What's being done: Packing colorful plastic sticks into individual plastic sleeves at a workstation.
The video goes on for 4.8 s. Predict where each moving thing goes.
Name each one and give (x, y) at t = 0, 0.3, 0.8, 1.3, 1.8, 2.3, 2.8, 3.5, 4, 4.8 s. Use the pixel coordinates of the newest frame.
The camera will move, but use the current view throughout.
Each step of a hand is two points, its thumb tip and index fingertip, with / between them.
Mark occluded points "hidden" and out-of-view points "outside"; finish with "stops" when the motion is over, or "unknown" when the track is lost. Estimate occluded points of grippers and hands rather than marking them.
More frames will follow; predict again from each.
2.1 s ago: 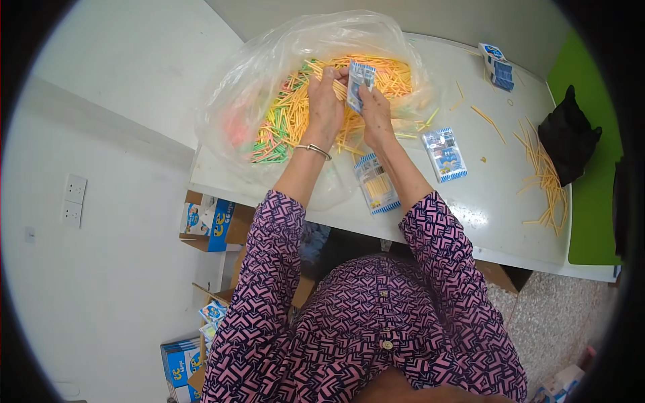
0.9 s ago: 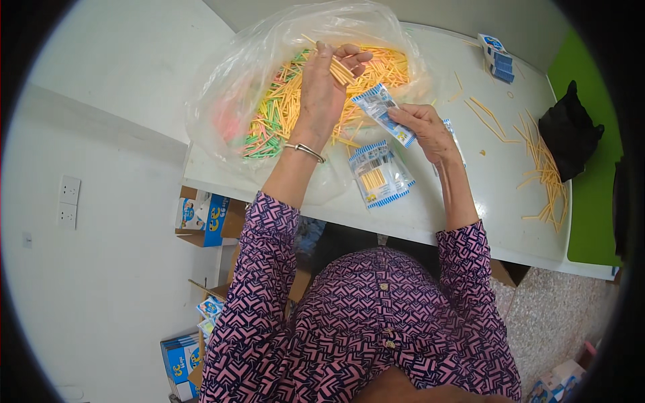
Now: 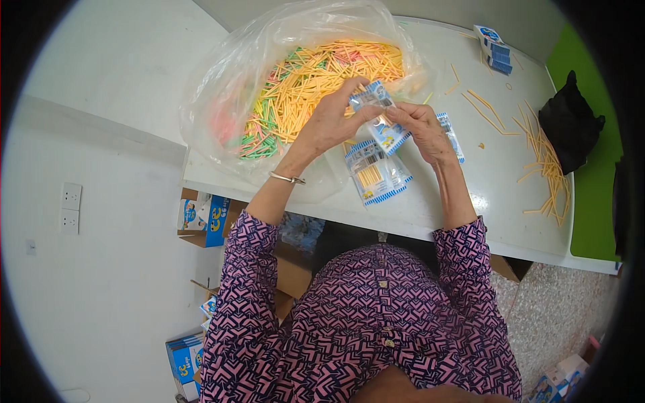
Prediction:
blue-striped clear plastic sleeve: (380, 117) (379, 114) (403, 99) (399, 103) (394, 104) (389, 107) (383, 117) (384, 127) (388, 125) (379, 114)
bunch of yellow plastic sticks: (381, 118) (383, 118) (405, 103) (402, 107) (398, 108) (391, 112) (385, 121) (386, 132) (390, 130) (382, 118)
a few yellow plastic sticks: hidden hidden hidden hidden hidden hidden (346, 55) (371, 73) (371, 71) (368, 88)
left hand: (372, 100)/(366, 82) (374, 99)/(376, 83) (343, 145)/(347, 138) (312, 92)/(313, 89) (327, 79)/(326, 80) (321, 67)/(313, 67) (352, 50)/(358, 55) (378, 75)/(384, 84) (379, 74)/(385, 78) (361, 75)/(372, 78)
right hand: (389, 112)/(380, 113) (383, 116)/(375, 113) (403, 105)/(396, 109) (397, 106)/(391, 108) (397, 104)/(388, 102) (394, 107)/(387, 113) (387, 113)/(381, 123) (389, 125)/(378, 130) (393, 124)/(381, 128) (384, 113)/(375, 116)

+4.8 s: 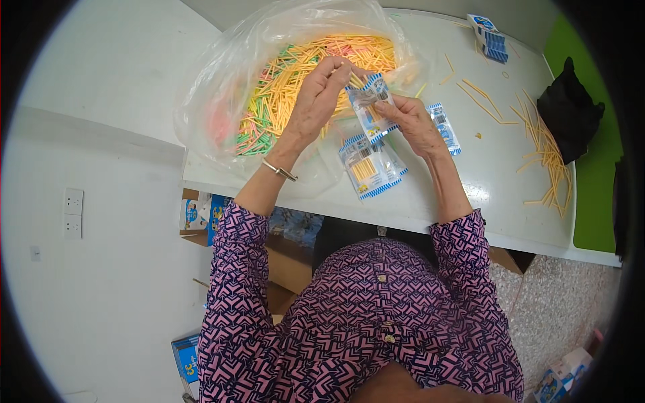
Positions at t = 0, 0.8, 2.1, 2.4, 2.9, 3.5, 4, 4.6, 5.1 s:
blue-striped clear plastic sleeve: (372, 108) (371, 112) (354, 163) stops
blue-striped clear plastic sleeve: (443, 129) (443, 129) (431, 121) (416, 109) (384, 127) (416, 99) (409, 102) (367, 57) (354, 56)
bunch of yellow plastic sticks: (375, 112) (373, 117) (354, 164) stops
bunch of yellow plastic sticks: hidden hidden hidden hidden hidden hidden hidden (314, 55) (323, 65)
left hand: (349, 69)/(362, 72) (369, 98)/(371, 81) (404, 108)/(398, 92) (408, 103)/(406, 99) (376, 113)/(377, 112) (319, 93)/(315, 76) (328, 80)/(324, 70) (321, 47)/(332, 51) (342, 59)/(343, 61)
right hand: (376, 106)/(367, 109) (379, 113)/(370, 111) (446, 106)/(451, 102) (426, 97)/(426, 97) (394, 120)/(397, 123) (427, 97)/(429, 112) (421, 98)/(425, 115) (371, 62)/(359, 63) (358, 59)/(348, 58)

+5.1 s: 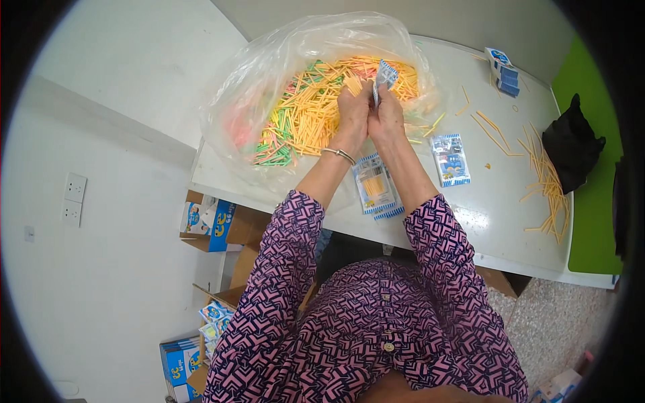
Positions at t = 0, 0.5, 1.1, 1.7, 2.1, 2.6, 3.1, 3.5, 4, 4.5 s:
blue-striped clear plastic sleeve: (384, 81) (373, 75) (396, 126) (405, 135) (401, 136) (397, 149) (373, 188) stops
bunch of yellow plastic sticks: (353, 86) (358, 84) (359, 78) (382, 96) (403, 142) (397, 155) (368, 190) stops
left hand: (370, 82)/(370, 84) (374, 85)/(375, 79) (355, 59)/(372, 70) (395, 94)/(409, 106) (398, 127)/(392, 106) (403, 138)/(404, 124) (380, 167)/(380, 145) (425, 151)/(419, 130) (429, 146)/(421, 134) (438, 156)/(429, 146)
right hand: (384, 83)/(374, 81) (377, 75)/(369, 75) (401, 123)/(394, 129) (408, 130)/(399, 133) (410, 131)/(400, 129) (398, 157)/(392, 154) (447, 159)/(464, 155) (459, 153)/(464, 150) (460, 140)/(464, 137) (457, 148)/(461, 142)

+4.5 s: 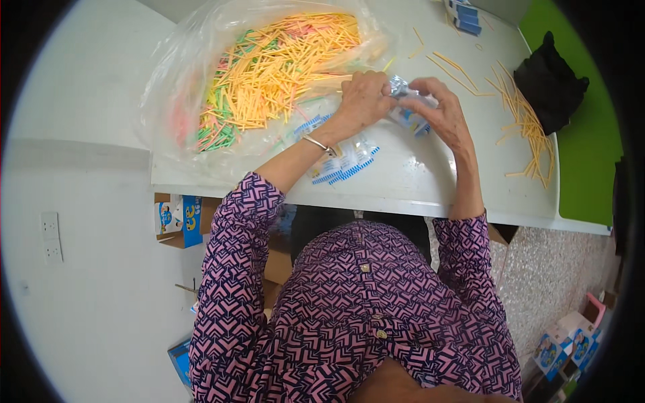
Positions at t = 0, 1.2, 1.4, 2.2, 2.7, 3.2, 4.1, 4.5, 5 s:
blue-striped clear plastic sleeve: (406, 105) (354, 106) (348, 105) (346, 98) (341, 98) (317, 43) (335, 92) stops
bunch of yellow plastic sticks: hidden hidden hidden hidden (230, 68) (289, 55) (274, 40) (292, 51) (313, 68)
left hand: (395, 104)/(383, 95) (347, 92)/(348, 90) (344, 92)/(344, 92) (260, 95)/(247, 95) (245, 70)/(247, 74) (287, 40)/(294, 40) (264, 22)/(284, 24) (291, 34)/(318, 42) (320, 60)/(329, 55)
right hand: (414, 93)/(418, 86) (361, 94)/(361, 101) (357, 96)/(359, 106) (361, 89)/(364, 102) (354, 91)/(353, 100) (323, 43)/(312, 41) (347, 86)/(341, 90) (349, 91)/(346, 98) (350, 90)/(341, 88)

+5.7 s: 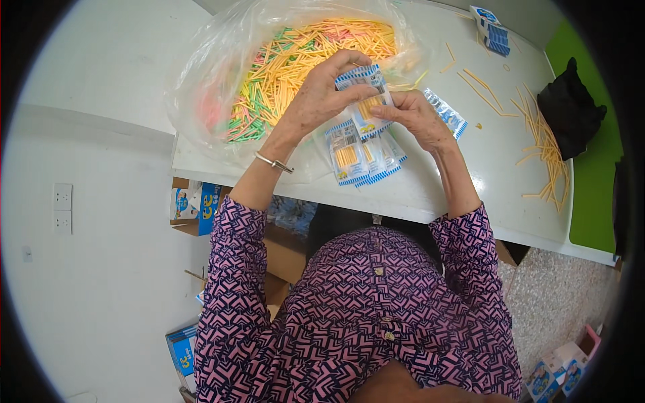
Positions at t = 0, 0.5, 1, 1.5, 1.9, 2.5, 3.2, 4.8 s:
blue-striped clear plastic sleeve: (365, 101) (364, 116) (348, 154) stops
blue-striped clear plastic sleeve: (445, 114) (445, 114) (433, 114) (434, 108) (420, 107) (414, 121) (382, 112) (340, 46)
bunch of yellow plastic sticks: (370, 107) (368, 123) (347, 155) stops
left hand: (372, 90)/(366, 64) (368, 113)/(367, 92) (350, 140)/(350, 108) (412, 96)/(406, 68) (410, 99)/(406, 92) (413, 95)/(411, 83) (308, 88)/(295, 83) (321, 52)/(324, 50)
right hand: (374, 110)/(367, 109) (375, 125)/(370, 123) (442, 114)/(449, 109) (456, 97)/(457, 94) (432, 102)/(431, 103) (426, 98)/(424, 94) (398, 99)/(402, 109) (347, 51)/(335, 49)

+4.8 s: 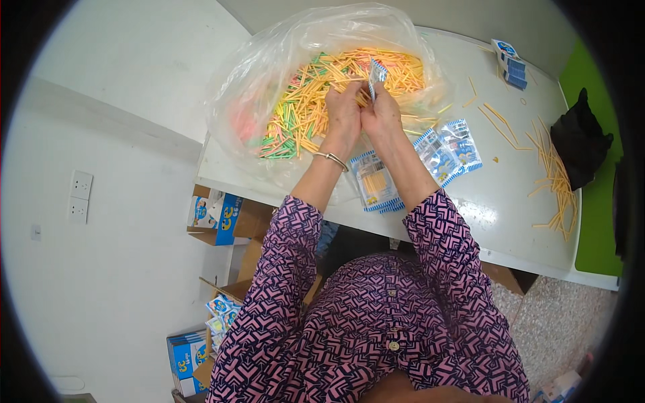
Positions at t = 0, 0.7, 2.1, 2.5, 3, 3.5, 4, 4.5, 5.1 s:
blue-striped clear plastic sleeve: (376, 79) (390, 105) (389, 130) (388, 129) (392, 127) (396, 123) (402, 140) (372, 182) (372, 185)
blue-striped clear plastic sleeve: (438, 157) (438, 157) hidden hidden hidden hidden hidden (440, 158) (444, 141)
bunch of yellow plastic sticks: (349, 87) (342, 78) (378, 112) (383, 117) (397, 133) (397, 129) (406, 145) (371, 184) (371, 186)
left hand: (356, 81)/(359, 80) (345, 74)/(345, 82) (371, 88)/(386, 95) (370, 79)/(376, 82) (378, 91)/(377, 96) (378, 99)/(379, 90) (405, 132)/(404, 116) (369, 167)/(368, 143) (421, 131)/(418, 107)
right hand: (378, 81)/(368, 79) (399, 95)/(397, 106) (399, 123)/(390, 121) (399, 121)/(391, 119) (404, 119)/(395, 121) (406, 118)/(398, 119) (402, 148)/(397, 148) (452, 142)/(462, 140) (449, 137)/(451, 134)

